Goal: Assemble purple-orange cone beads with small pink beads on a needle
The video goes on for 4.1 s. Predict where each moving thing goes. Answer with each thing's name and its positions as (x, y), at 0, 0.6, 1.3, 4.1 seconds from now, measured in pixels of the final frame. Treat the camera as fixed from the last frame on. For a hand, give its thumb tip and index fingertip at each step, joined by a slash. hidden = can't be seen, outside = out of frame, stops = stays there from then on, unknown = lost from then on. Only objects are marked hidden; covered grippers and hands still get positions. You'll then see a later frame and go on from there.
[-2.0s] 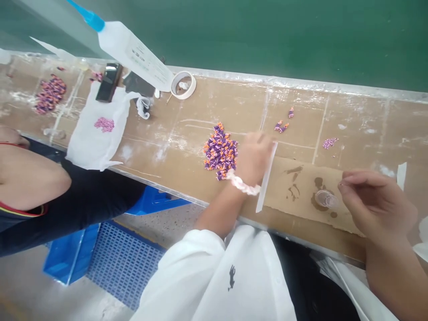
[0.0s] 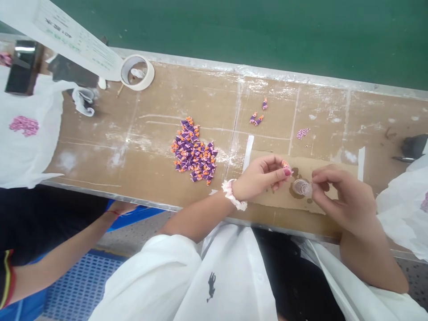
purple-orange cone bead: (288, 169) (287, 171) (291, 178) hidden
thin needle pick: (310, 182) (304, 185) (299, 184) hidden
left hand: (297, 172)/(286, 173) (293, 174)/(280, 176) (299, 172)/(284, 184) (181, 129)/(180, 129)
right hand: (313, 186)/(314, 188) (308, 186)/(312, 194) (303, 189)/(310, 197) (344, 189)/(329, 188)

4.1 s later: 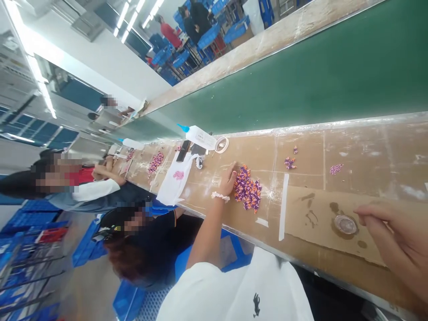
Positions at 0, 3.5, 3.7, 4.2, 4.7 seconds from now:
purple-orange cone bead: hidden hidden hidden (308, 198) (323, 194)
thin needle pick: hidden hidden hidden (362, 200) (347, 175)
left hand: (240, 171)/(239, 171) (263, 173)/(264, 174) (265, 173)/(266, 174) (303, 197)/(301, 198) (328, 188)/(322, 196)

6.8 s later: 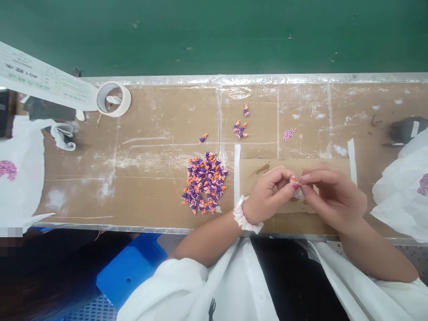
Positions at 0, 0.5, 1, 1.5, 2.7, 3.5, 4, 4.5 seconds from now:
purple-orange cone bead: (295, 182) (294, 184) (292, 179) (284, 170) (296, 185) (294, 184) (260, 142) (257, 140)
thin needle pick: (300, 182) (299, 183) (296, 177) (293, 172) (302, 188) (306, 179) (299, 138) (291, 139)
left hand: (301, 182)/(295, 190) (299, 187)/(295, 193) (298, 177)/(292, 182) (294, 170)/(286, 174) (305, 180)/(289, 188) (302, 179)/(292, 185) (263, 142)/(260, 140) (261, 139)/(257, 137)
right hand: (301, 188)/(301, 184) (303, 189)/(301, 182) (309, 186)/(306, 162) (301, 192)/(288, 176) (306, 193)/(311, 200) (311, 183)/(314, 181) (298, 152)/(295, 142) (293, 150)/(290, 140)

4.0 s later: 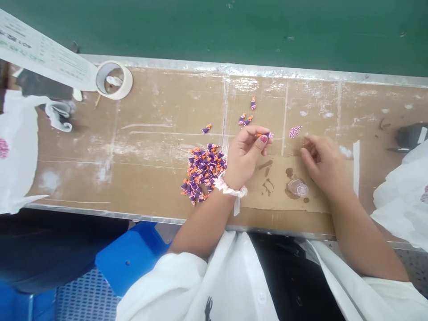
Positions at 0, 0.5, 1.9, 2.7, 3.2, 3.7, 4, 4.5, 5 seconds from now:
purple-orange cone bead: (266, 136) (264, 134) (256, 126) stops
purple-orange cone bead: hidden hidden (296, 168) (297, 174) (297, 175) (297, 174) (296, 171) (297, 178) (297, 174)
thin needle pick: (304, 136) (296, 136) (300, 169) (301, 173) (301, 175) (301, 173) (304, 172) (302, 178) (308, 176)
left hand: (270, 136)/(266, 135) (268, 133)/(263, 132) (305, 169)/(297, 173) (304, 176)/(298, 179) (308, 177)/(294, 181) (307, 176)/(297, 180) (305, 173)/(298, 179) (297, 177)/(292, 184) (298, 175)/(294, 174)
right hand: (303, 150)/(299, 140) (297, 149)/(294, 138) (301, 170)/(300, 170) (302, 175)/(303, 177) (302, 175)/(301, 178) (303, 177)/(302, 177) (303, 178)/(312, 176) (303, 180)/(311, 184) (310, 178)/(319, 182)

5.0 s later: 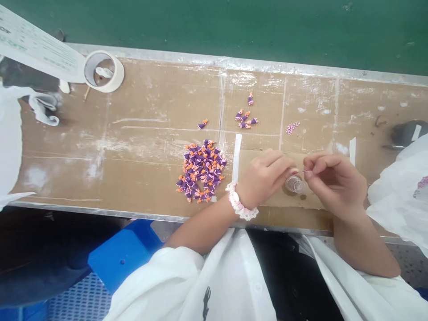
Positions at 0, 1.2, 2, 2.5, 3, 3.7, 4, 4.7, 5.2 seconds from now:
purple-orange cone bead: (294, 170) hidden (205, 126) (294, 174) (290, 166) (288, 174) (290, 178) (289, 182) (288, 178)
thin needle pick: (306, 172) (309, 178) (307, 177) (304, 180) (310, 174) (296, 180) (295, 181) (295, 185) (303, 178)
left hand: (296, 171)/(291, 171) (213, 140)/(216, 139) (207, 134)/(210, 136) (301, 168)/(292, 173) (295, 159)/(285, 165) (299, 164)/(286, 164) (301, 166)/(289, 165) (301, 169)/(289, 166) (293, 165)/(287, 164)
right hand: (307, 175)/(316, 178) (314, 181)/(320, 191) (311, 179)/(317, 189) (305, 185)/(316, 189) (310, 178)/(321, 181) (298, 184)/(307, 190) (295, 186)/(304, 191) (295, 190)/(301, 200) (302, 184)/(311, 185)

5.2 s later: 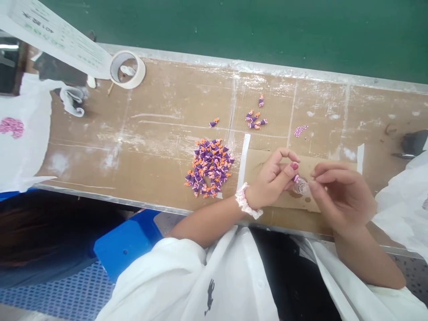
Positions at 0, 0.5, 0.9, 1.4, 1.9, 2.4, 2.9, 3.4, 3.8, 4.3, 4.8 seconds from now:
purple-orange cone bead: (296, 177) (292, 168) (279, 149) (261, 108) stops
purple-orange cone bead: hidden hidden hidden hidden (292, 157) (299, 166) (299, 168) (302, 172) (301, 170) (302, 173) (303, 177)
thin needle pick: (310, 178) (315, 169) (315, 162) (305, 137) (312, 150) (303, 166) (308, 170) (307, 172) (306, 170) (307, 171) (308, 175)
left hand: (301, 165)/(294, 164) (291, 162)/(289, 158) (281, 138)/(278, 146) (274, 123)/(269, 123) (299, 156)/(293, 157) (307, 167)/(299, 171) (308, 168)/(298, 173) (308, 171)/(302, 175) (310, 173)/(300, 176) (309, 172)/(302, 178) (306, 177)/(303, 180)
right hand: (308, 184)/(317, 186) (314, 174)/(319, 174) (314, 166)/(315, 165) (308, 143)/(305, 142) (313, 149)/(312, 152) (303, 167)/(302, 168) (305, 176)/(317, 173) (306, 176)/(317, 180) (307, 174)/(313, 177) (306, 178)/(319, 173) (307, 179)/(317, 182)

